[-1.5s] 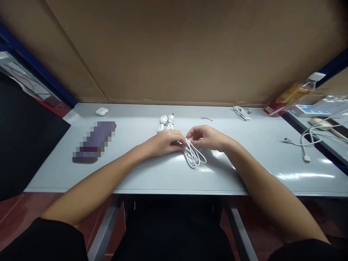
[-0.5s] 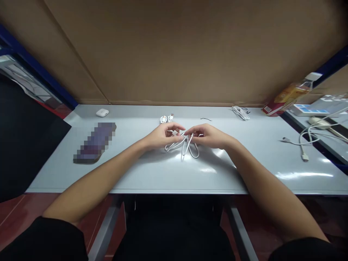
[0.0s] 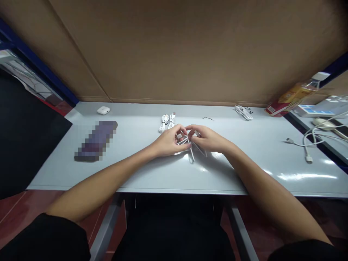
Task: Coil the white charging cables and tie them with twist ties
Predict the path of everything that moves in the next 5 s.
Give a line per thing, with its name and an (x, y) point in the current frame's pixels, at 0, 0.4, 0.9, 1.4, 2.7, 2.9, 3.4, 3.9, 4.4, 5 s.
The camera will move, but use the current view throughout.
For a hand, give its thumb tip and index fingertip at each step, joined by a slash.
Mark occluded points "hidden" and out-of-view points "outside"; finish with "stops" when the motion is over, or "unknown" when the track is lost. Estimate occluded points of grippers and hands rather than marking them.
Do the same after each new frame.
white charging cable: (190, 146) (188, 138) (189, 142) (190, 143) (189, 142) (189, 144) (182, 140) (181, 139) (183, 139) (184, 142)
left hand: (191, 145)/(186, 136) (186, 132)/(184, 126) (190, 137)/(184, 130) (191, 141)/(188, 139) (176, 132)/(176, 129) (178, 138)/(179, 133) (188, 147)/(189, 137) (187, 144)/(183, 136) (190, 142)/(185, 136) (188, 145)/(180, 149)
right hand: (192, 139)/(182, 135) (192, 132)/(192, 124) (188, 136)/(189, 133) (191, 137)/(191, 139) (212, 133)/(204, 127) (210, 140)/(204, 133) (185, 138)/(189, 137) (190, 144)/(184, 139) (189, 143)/(186, 139) (191, 142)/(191, 144)

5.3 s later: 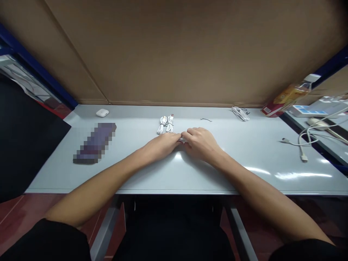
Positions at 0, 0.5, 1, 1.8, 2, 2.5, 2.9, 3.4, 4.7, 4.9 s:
white charging cable: (182, 140) (183, 138) (185, 136) (182, 127) (182, 128) (182, 126) stops
black twist tie: (206, 119) (206, 119) (206, 119) (180, 125) (179, 127) stops
left hand: (183, 142)/(177, 148) (183, 143)/(182, 147) (183, 140)/(179, 144) (184, 133)/(179, 125) (185, 133)/(183, 133) (183, 130)/(186, 131) (182, 131)/(186, 133) (182, 123)/(181, 132) (181, 126)/(187, 122) (179, 127)/(184, 119)
right hand: (189, 141)/(186, 142) (185, 134)/(189, 147) (205, 116)/(204, 122) (184, 132)/(184, 135) (183, 133)/(183, 135) (182, 128)/(182, 133) (183, 122)/(181, 132) (182, 129)/(182, 131) (181, 132)/(183, 138) (179, 132)/(180, 136)

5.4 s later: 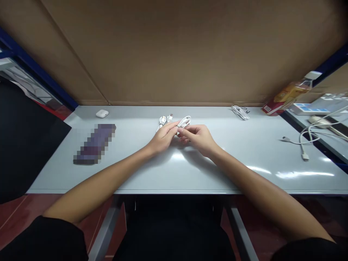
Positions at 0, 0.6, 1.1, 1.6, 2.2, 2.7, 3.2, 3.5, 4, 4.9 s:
left hand: (178, 127)/(186, 123) (182, 127)/(186, 130) (184, 129)/(186, 133) (182, 125)/(184, 128) (182, 126)/(185, 127) (182, 126)/(186, 129) (184, 125)/(184, 125) (185, 125)/(188, 127) (183, 125)/(187, 127) (183, 129)/(187, 126)
right hand: (177, 129)/(178, 136) (181, 130)/(184, 138) (182, 127)/(186, 134) (182, 130)/(179, 130) (181, 131)/(181, 133) (182, 131)/(182, 135) (183, 131)/(185, 134) (184, 132)/(187, 133) (181, 127)/(183, 132) (181, 127)/(186, 135)

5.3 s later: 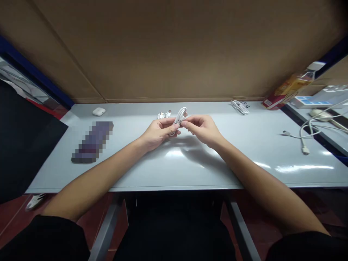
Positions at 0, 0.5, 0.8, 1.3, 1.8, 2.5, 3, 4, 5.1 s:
white charging cable: (179, 120) (180, 119) (181, 120) (183, 122) (180, 123) (181, 121) (181, 121) (178, 132) (182, 126)
left hand: (181, 126)/(184, 120) (183, 127)/(184, 120) (184, 129)/(185, 119) (183, 128)/(185, 120) (182, 125)/(183, 127) (183, 125)/(183, 127) (183, 125)/(182, 127) (182, 124)/(180, 115) (181, 135)/(182, 128)
right hand: (182, 123)/(182, 127) (180, 125)/(183, 131) (181, 126)/(185, 131) (178, 128)/(185, 133) (182, 126)/(184, 131) (185, 125)/(187, 132) (182, 126)/(183, 134) (183, 130)/(191, 135) (188, 127)/(191, 132)

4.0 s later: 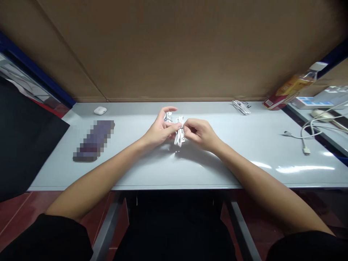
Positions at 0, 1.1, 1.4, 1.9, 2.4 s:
white charging cable: (179, 131) (183, 126) (183, 127) (178, 122) (175, 120)
black twist tie: (181, 128) (184, 126) (182, 125) (179, 122) (175, 120)
left hand: (183, 124)/(181, 114) (182, 135)/(183, 127) (185, 140)/(188, 134) (180, 131)/(182, 129) (172, 150)/(175, 137)
right hand: (184, 130)/(192, 135) (189, 127)/(192, 132) (188, 127)/(190, 133) (185, 124)/(187, 129) (179, 145)/(176, 134)

